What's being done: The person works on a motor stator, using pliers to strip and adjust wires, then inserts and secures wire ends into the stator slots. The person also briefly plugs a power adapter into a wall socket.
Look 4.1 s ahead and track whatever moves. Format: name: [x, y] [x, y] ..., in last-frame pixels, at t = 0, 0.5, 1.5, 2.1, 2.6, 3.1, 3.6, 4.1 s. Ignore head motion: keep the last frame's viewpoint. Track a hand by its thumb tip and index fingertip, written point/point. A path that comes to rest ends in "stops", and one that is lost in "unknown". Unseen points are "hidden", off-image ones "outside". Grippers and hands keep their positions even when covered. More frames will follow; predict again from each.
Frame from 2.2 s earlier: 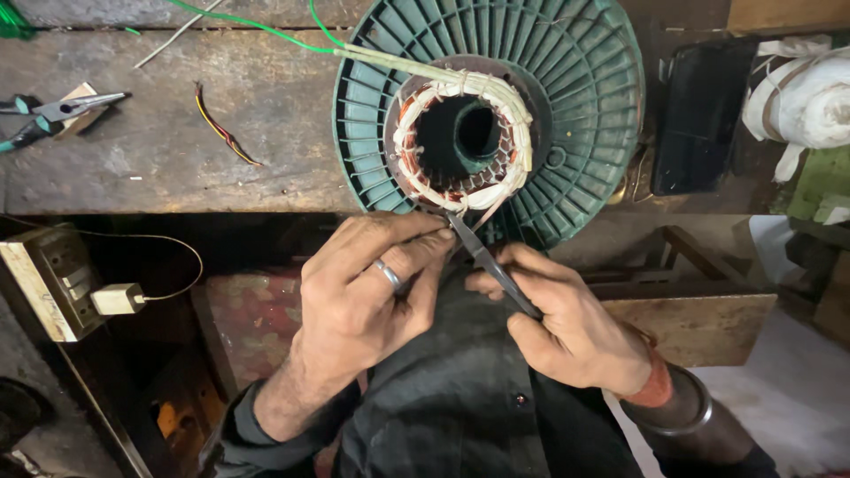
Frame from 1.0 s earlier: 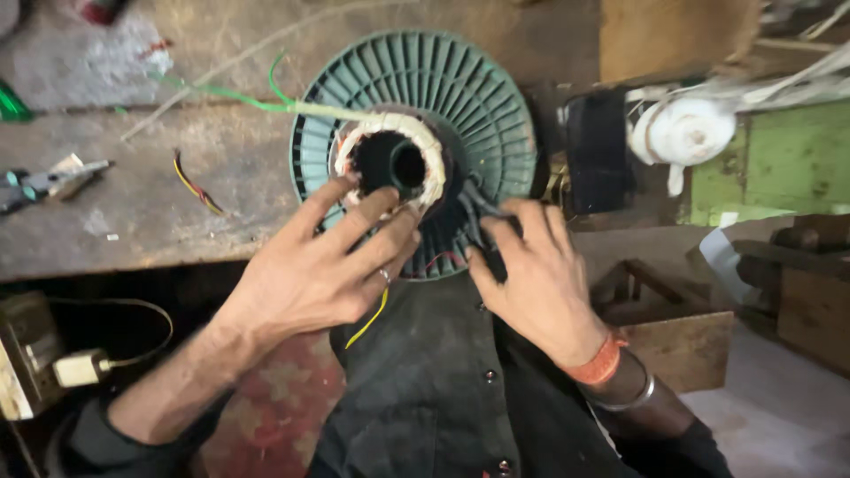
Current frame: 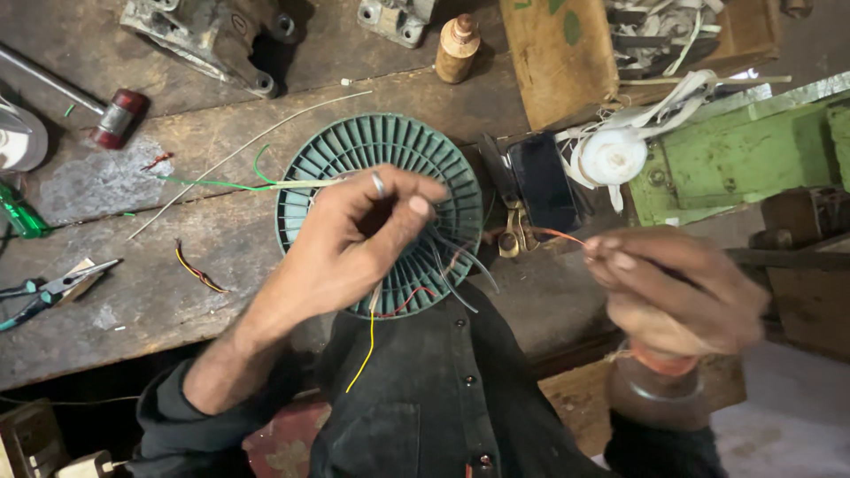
copper wire needle: [558, 235] [498, 240] [465, 211] hidden hidden hidden [478, 318] hidden
white binding thread: [427, 258] [437, 259] [454, 246] [444, 266] [407, 301] [390, 293] [375, 286] [381, 287]
left hand: [427, 212]/[442, 200] [469, 264]/[470, 258] [423, 241]/[439, 255] [400, 231]/[406, 235] [364, 233]/[367, 241] [400, 299]/[398, 301] [452, 325]/[447, 298] [464, 360]/[483, 308]
right hand: [590, 248]/[611, 248] [530, 229]/[555, 181] [483, 231]/[492, 225] [480, 279]/[476, 276] [430, 313]/[435, 306] [438, 281]/[443, 238] [487, 132]/[493, 116] [541, 291]/[517, 297]

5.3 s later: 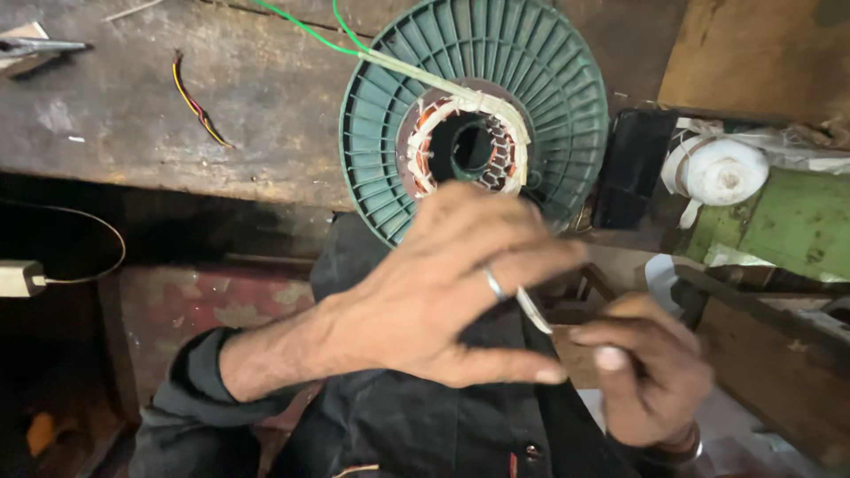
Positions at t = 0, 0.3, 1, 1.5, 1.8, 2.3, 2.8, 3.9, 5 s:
wound motor stator: [466, 145] [466, 145] [466, 145] [466, 145] [466, 145] [466, 145] [466, 145] [490, 146] [510, 150]
green plastic spool: [474, 122] [474, 122] [474, 122] [474, 122] [474, 122] [474, 122] [474, 122] [495, 127] [510, 119]
copper wire needle: hidden [578, 336] [544, 342] [536, 404] [550, 373] hidden hidden [714, 303] hidden
white binding thread: [531, 309] [526, 292] [505, 285] [494, 305] [516, 337] [468, 260] [453, 247] [591, 303] [563, 274]
left hand: [550, 370]/[560, 264] [522, 335]/[513, 246] [503, 346]/[491, 323] [510, 415]/[533, 394] [521, 389]/[524, 293] [555, 417]/[503, 386] [525, 363]/[467, 359] [497, 265]/[524, 243] [501, 273]/[507, 240]
right hand: [601, 343]/[588, 325] [597, 343]/[590, 325] [556, 348]/[557, 328] [550, 396]/[558, 401] [571, 366]/[576, 365] [589, 396]/[590, 392] [642, 334]/[649, 332] [678, 239]/[683, 217] [572, 229]/[549, 201]

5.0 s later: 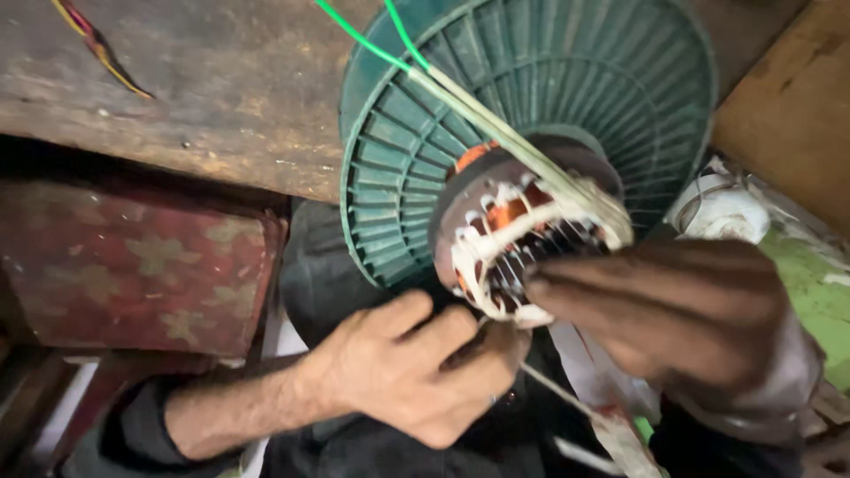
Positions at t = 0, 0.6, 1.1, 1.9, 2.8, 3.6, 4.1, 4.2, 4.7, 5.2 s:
wound motor stator: [531, 239] [579, 335] [564, 306] [564, 300] [547, 297] [533, 270] [558, 339] [557, 342] [539, 315] [536, 289]
green plastic spool: [529, 133] [527, 163] [505, 153] [505, 153] [505, 153] [505, 153] [505, 153] [505, 153] [509, 167] [508, 162]
copper wire needle: hidden [507, 319] [573, 339] hidden hidden hidden hidden hidden hidden hidden
white binding thread: [558, 392] [564, 381] [570, 373] [529, 345] [523, 332] [529, 336] [558, 381] [562, 381] [532, 325] [509, 323]
left hand: [484, 359]/[499, 329] [532, 392]/[526, 373] [521, 374]/[545, 366] [528, 389]/[545, 342] [507, 362]/[526, 363] [488, 338]/[485, 337] [517, 383]/[541, 392] [524, 385]/[550, 393] [504, 355]/[536, 356] [507, 335]/[528, 316]
right hand: [578, 325]/[560, 290] [507, 368]/[522, 365] [658, 340]/[660, 316] [551, 328]/[555, 305] [538, 332]/[531, 309] [658, 402]/[638, 402] [642, 357]/[686, 343] [539, 357]/[593, 347] [550, 340]/[568, 338] [523, 316]/[560, 354]

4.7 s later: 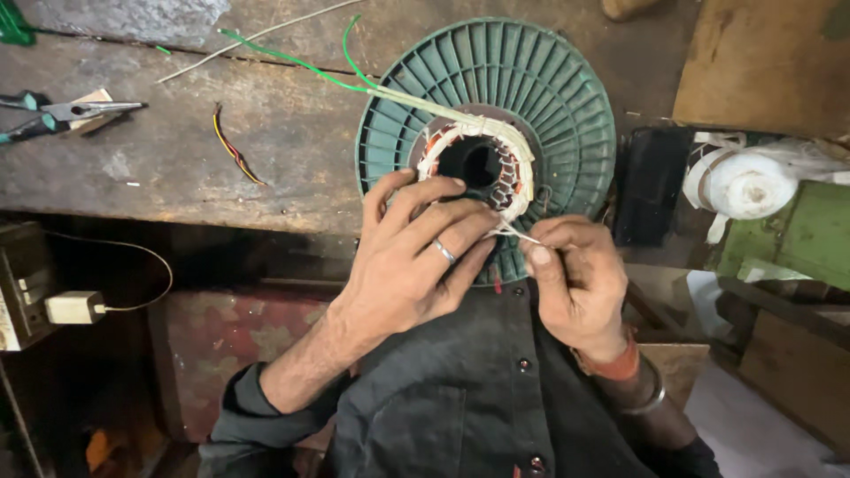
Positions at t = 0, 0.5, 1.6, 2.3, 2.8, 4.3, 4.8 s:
wound motor stator: [474, 169] [474, 160] [487, 169] [490, 178] [488, 178] [476, 178] [491, 179]
copper wire needle: hidden hidden [612, 185] [598, 186] [589, 186] hidden hidden
white binding thread: [515, 234] [502, 244] [539, 284] [525, 259] [517, 244] hidden hidden
left hand: [485, 243]/[492, 214] [487, 232]/[490, 202] [492, 242]/[474, 224] [496, 252]/[481, 229] [480, 253]/[489, 242] [496, 247]/[478, 230] [504, 249]/[486, 226]
right hand: [535, 245]/[546, 236] [510, 234]/[551, 260] [524, 250]/[559, 276] [575, 205]/[589, 254] [549, 214]/[570, 265] [507, 210]/[551, 243] [522, 226]/[562, 264]

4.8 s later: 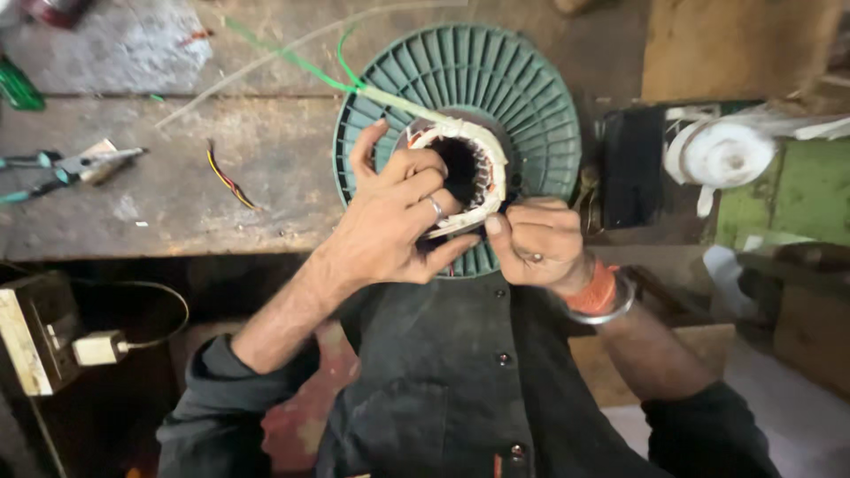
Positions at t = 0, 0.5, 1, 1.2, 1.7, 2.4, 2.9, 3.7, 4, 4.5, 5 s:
wound motor stator: [452, 173] [443, 162] [433, 165] [429, 166] [439, 159] [435, 172] [435, 172] [435, 172] [435, 172] [435, 172] [447, 189]
copper wire needle: hidden hidden hidden hidden hidden [548, 295] [525, 291] [491, 285] [515, 305] [534, 283] [555, 283]
white binding thread: hidden [494, 243] [480, 233] [482, 230] [523, 250] [458, 227] [457, 247] [443, 247] [452, 255] [438, 234] [500, 287]
left hand: [476, 240]/[456, 219] [474, 228]/[469, 200] [457, 218]/[459, 209] [454, 223]/[461, 210] [481, 231]/[489, 209] [503, 297]/[506, 289] [509, 343]/[508, 315] [473, 312]/[451, 313] [509, 319]/[497, 313] [477, 302]/[488, 279] [467, 285]/[473, 253]
right hand: [493, 217]/[535, 249] [498, 257]/[530, 277] [494, 244]/[521, 265] [497, 239]/[523, 259] [544, 280]/[560, 254] [574, 295]/[581, 278] [542, 323]/[545, 313] [714, 198]/[728, 194] [549, 265]/[555, 256] [572, 263]/[579, 275] [547, 263]/[570, 239]

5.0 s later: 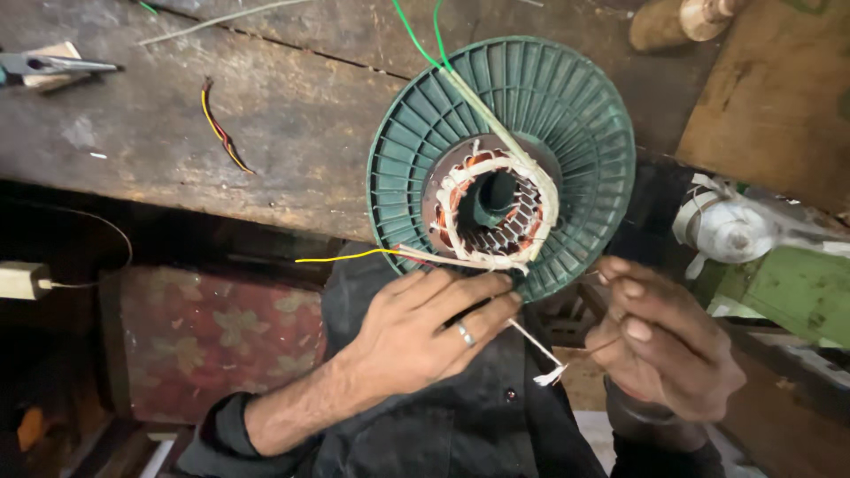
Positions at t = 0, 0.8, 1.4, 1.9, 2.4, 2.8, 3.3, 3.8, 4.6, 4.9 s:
wound motor stator: [494, 210] [508, 216] [496, 213] [497, 203] [498, 201] [492, 199] [494, 206] [501, 208] [518, 216] [518, 208]
green plastic spool: [501, 170] [518, 164] [517, 177] [532, 185] stops
copper wire needle: [591, 351] [549, 327] [524, 302] [509, 288] [519, 321] [526, 271] [516, 273] [527, 273] [534, 279] [545, 311]
white binding thread: [535, 344] [527, 331] [491, 285] [513, 266] [530, 294] [521, 286] [520, 289] [520, 301] [512, 296] hidden
left hand: [494, 326]/[516, 301] [474, 302]/[503, 282] [507, 335]/[508, 317] [508, 274]/[503, 265] [506, 265]/[499, 259] [468, 294]/[498, 270] [479, 299]/[502, 286] [493, 281]/[534, 264] [454, 266]/[491, 255] [489, 283]/[519, 273]
right hand: [585, 324]/[623, 313] [539, 276]/[533, 257] [499, 299]/[513, 284] [526, 327]/[545, 332] [582, 325]/[567, 308] [569, 277]/[564, 261] [541, 272]/[531, 259] [580, 270]/[554, 246] [535, 333]/[546, 337] [588, 405]/[590, 400]

